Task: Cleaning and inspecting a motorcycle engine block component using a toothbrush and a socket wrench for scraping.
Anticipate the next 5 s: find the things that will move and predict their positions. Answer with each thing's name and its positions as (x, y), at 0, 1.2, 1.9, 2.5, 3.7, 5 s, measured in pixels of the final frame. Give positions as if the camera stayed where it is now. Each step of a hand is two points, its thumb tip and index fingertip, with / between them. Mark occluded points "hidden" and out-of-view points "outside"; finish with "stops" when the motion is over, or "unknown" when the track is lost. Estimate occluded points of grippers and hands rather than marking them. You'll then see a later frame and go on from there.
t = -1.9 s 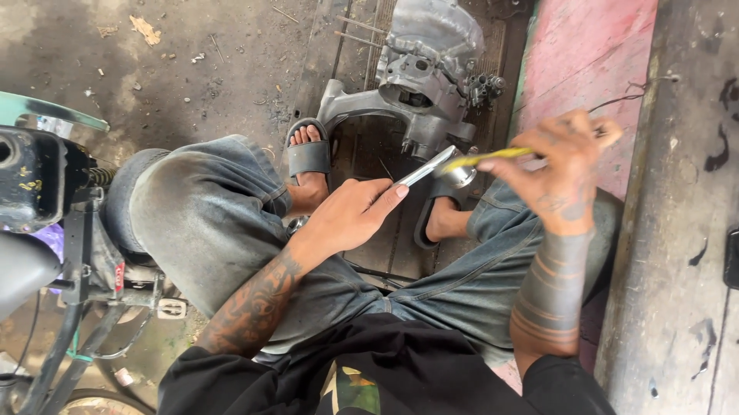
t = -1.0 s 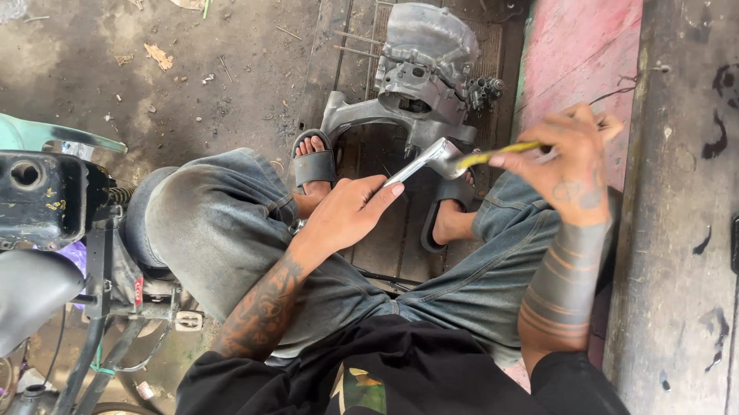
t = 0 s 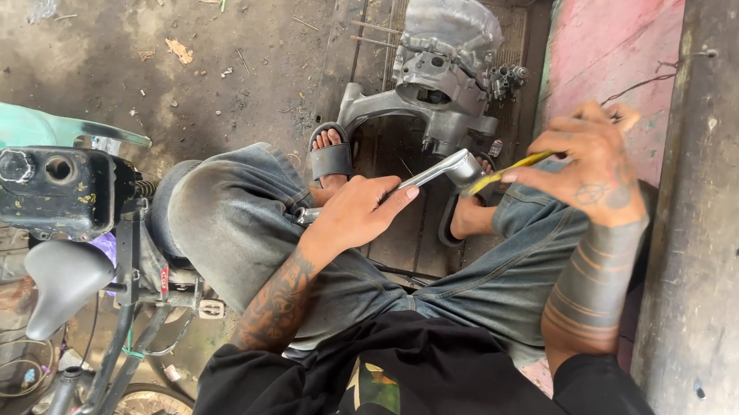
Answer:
silver L-shaped socket wrench lever: (405, 186) (382, 145) (388, 160) (322, 130) (345, 154) (354, 156)
yellow toothbrush-style brush: (522, 164) (539, 92) (447, 122) (463, 115) (428, 112) (416, 129)
left hand: (415, 187)/(379, 212) (386, 152)/(388, 191) (403, 171)/(404, 184) (326, 128)/(342, 155) (336, 128)/(351, 157) (344, 132)/(352, 170)
right hand: (503, 178)/(530, 164) (554, 106)/(516, 115) (475, 159)/(464, 114) (485, 142)/(464, 115) (439, 127)/(429, 131) (432, 140)/(423, 149)

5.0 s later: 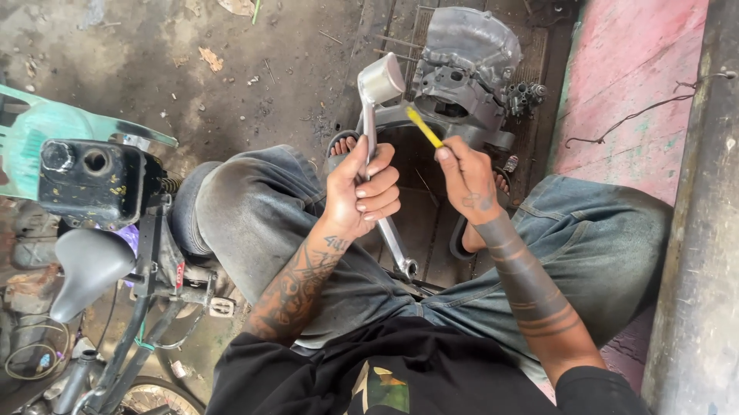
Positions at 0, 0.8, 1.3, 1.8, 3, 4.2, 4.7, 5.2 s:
silver L-shaped socket wrench lever: (371, 158) (385, 168) (392, 181) (408, 200) (412, 204) (407, 199) (413, 199) (415, 198)
yellow toothbrush-style brush: (432, 137) (430, 156) (470, 130) (488, 151) (513, 115) (501, 126) (491, 152) (494, 147)
left hand: (363, 135)/(368, 171) (376, 147)/(378, 183) (395, 187)/(381, 207) (407, 204)/(391, 219) (406, 208)/(390, 223) (400, 205)/(390, 218) (407, 208)/(394, 220) (408, 207)/(395, 218)
right hand: (446, 148)/(437, 157) (440, 160)/(437, 165) (483, 126)/(471, 137) (502, 150)/(505, 143) (527, 121)/(530, 112) (508, 128)/(516, 120) (496, 148)/(501, 152) (499, 144)/(504, 146)

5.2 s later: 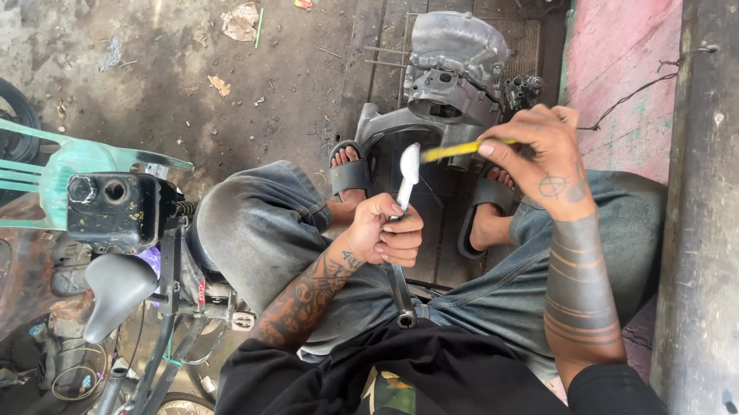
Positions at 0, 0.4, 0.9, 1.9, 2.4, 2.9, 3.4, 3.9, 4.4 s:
silver L-shaped socket wrench lever: (402, 204) (399, 206) (396, 207) (397, 202) (407, 191) (399, 181) (406, 184) (397, 180) (400, 182)
yellow toothbrush-style brush: (471, 148) (472, 145) (461, 147) (460, 145) (521, 127) (504, 117) (489, 133) (479, 145) (484, 138)
left hand: (395, 213)/(385, 225) (401, 213)/(387, 227) (398, 216)/(384, 229) (401, 215)/(386, 229) (422, 202)/(406, 218) (413, 185)/(402, 205) (421, 192)/(407, 213) (411, 186)/(401, 208) (415, 188)/(402, 210)
right hand: (474, 144)/(481, 146) (483, 142)/(485, 141) (473, 145)/(469, 145) (471, 143)/(470, 141) (534, 126)/(526, 120) (503, 118)/(527, 109) (497, 132)/(510, 126) (489, 141)/(501, 129) (498, 134)/(510, 119)

